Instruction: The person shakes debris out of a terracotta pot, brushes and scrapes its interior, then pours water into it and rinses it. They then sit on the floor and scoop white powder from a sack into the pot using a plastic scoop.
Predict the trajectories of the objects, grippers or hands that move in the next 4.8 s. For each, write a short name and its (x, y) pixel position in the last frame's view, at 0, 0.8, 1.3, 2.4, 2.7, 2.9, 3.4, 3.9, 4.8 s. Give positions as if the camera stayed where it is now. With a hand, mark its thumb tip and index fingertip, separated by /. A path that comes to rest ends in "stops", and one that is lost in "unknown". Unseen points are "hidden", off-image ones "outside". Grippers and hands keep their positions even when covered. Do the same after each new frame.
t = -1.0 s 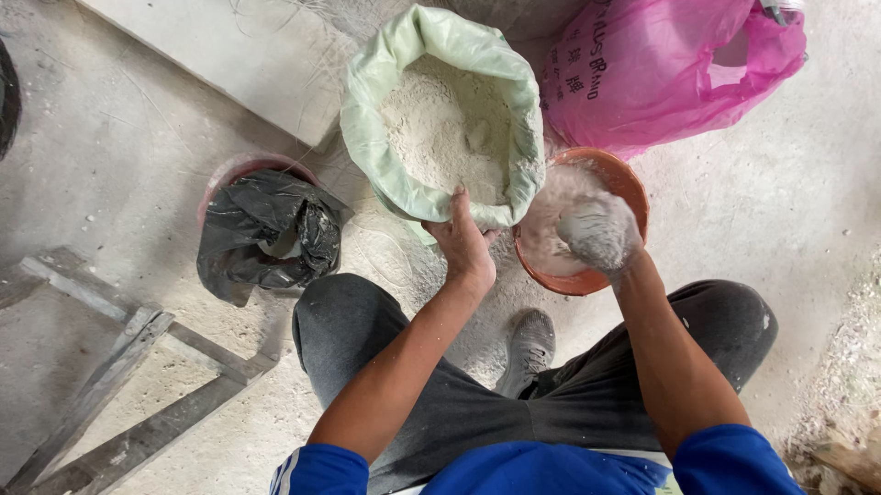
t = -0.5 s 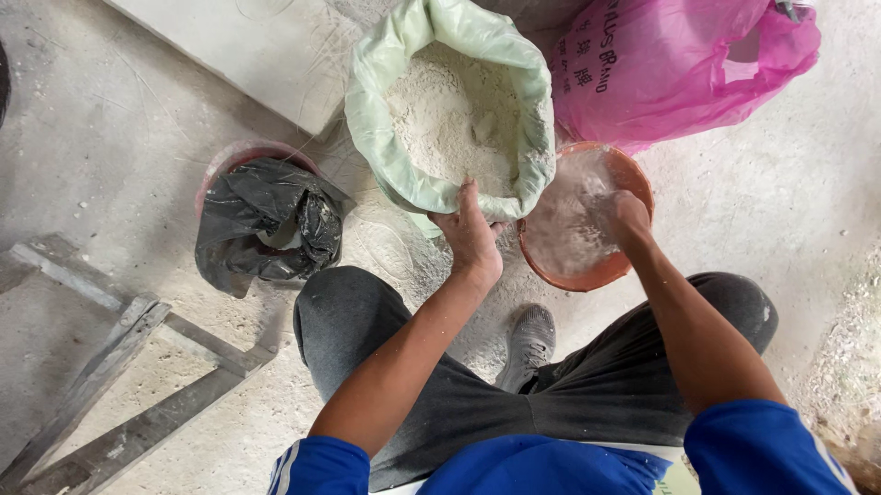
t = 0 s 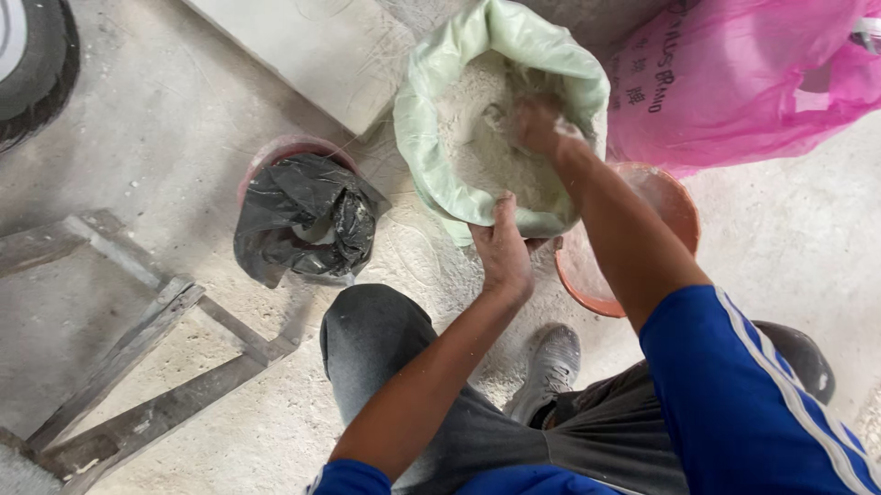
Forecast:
white plastic scoop: (507, 121) (506, 155) (644, 222) (493, 94) (491, 140) (509, 171) (543, 157) (639, 248) (515, 106)
right hand: (486, 107)/(491, 87) (493, 127)/(479, 132) (628, 185)/(617, 183) (473, 111)/(476, 97) (472, 151)/(473, 134) (482, 159)/(476, 158) (552, 121)/(523, 121) (628, 206)/(612, 198) (503, 106)/(509, 81)

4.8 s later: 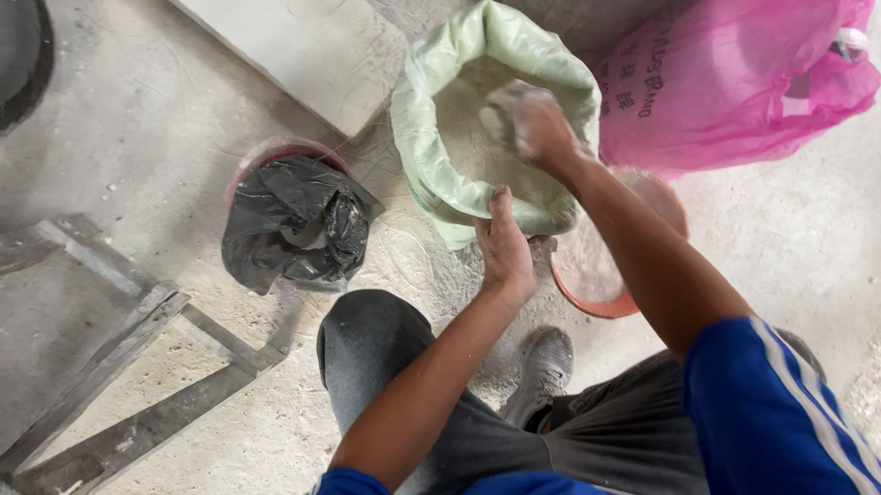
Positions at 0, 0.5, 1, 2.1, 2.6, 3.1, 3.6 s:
white plastic scoop: (509, 110) (511, 178) (544, 162) (636, 252) (472, 125) (519, 177) (639, 241)
left hand: (499, 189)/(497, 189) (503, 194)/(503, 189) (503, 192)/(498, 186) (497, 192)/(489, 191) (497, 185)/(494, 192) (501, 187)/(476, 199) (452, 167)/(427, 177)
right hand: (498, 110)/(503, 86) (483, 166)/(477, 154) (563, 131)/(528, 123) (634, 240)/(615, 223) (450, 125)/(457, 122) (497, 158)/(472, 157) (606, 234)/(608, 209)

